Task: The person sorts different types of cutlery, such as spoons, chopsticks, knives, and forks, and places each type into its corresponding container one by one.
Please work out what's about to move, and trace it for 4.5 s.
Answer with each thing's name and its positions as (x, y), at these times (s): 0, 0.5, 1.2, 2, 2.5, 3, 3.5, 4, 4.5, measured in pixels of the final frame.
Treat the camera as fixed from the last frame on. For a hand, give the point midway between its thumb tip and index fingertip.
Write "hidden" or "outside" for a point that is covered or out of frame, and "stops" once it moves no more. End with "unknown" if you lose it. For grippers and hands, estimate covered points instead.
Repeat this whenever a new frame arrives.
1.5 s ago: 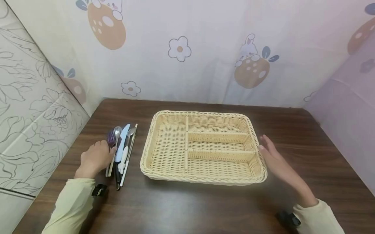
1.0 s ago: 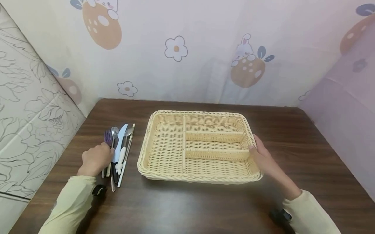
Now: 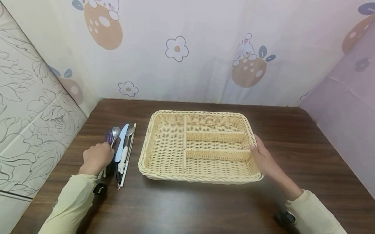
metal chopstick with cream end: (110, 149) (112, 140) (156, 119) (200, 133) (213, 135) (217, 142) (218, 144) stops
left hand: (111, 154) (111, 147) (152, 130) (197, 131) (215, 135) (224, 141) (227, 144) stops

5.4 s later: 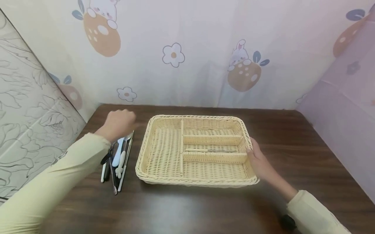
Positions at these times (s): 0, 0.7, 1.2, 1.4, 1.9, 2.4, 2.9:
light blue knife: (119, 149) (120, 146) (119, 145) (119, 142) (127, 127) (153, 118) (182, 118)
left hand: (139, 127) (124, 145) (125, 145) (123, 142) (131, 131) (151, 122) (181, 122)

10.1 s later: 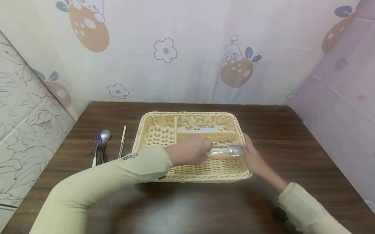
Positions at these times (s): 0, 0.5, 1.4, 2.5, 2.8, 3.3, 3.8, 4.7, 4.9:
spoon with white bunny handle: (212, 153) (210, 158) (207, 165) stops
left hand: (211, 156) (209, 160) (210, 163) (180, 143) (133, 143) (104, 157) stops

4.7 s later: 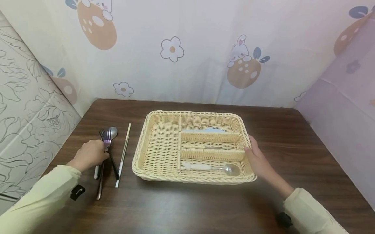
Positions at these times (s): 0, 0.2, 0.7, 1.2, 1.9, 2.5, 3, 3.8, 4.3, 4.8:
purple metal fork: (104, 162) (105, 161) (109, 153) (125, 143) (145, 132) (158, 138) (160, 141) (162, 146) stops
left hand: (108, 157) (108, 156) (113, 147) (128, 137) (149, 128) (164, 137) (171, 136) (172, 139) (168, 135) (124, 132)

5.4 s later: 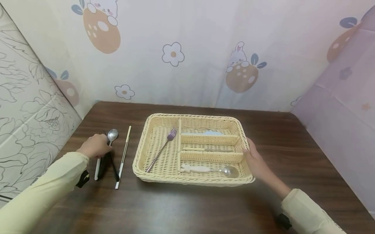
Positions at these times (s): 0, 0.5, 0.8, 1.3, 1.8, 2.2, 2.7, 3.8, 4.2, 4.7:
black fork: (111, 157) (111, 156) (110, 156) (105, 154) (118, 143) (140, 138) (162, 139) (163, 144) stops
left hand: (112, 151) (112, 152) (111, 151) (111, 150) (122, 139) (145, 131) (166, 134) (168, 142) stops

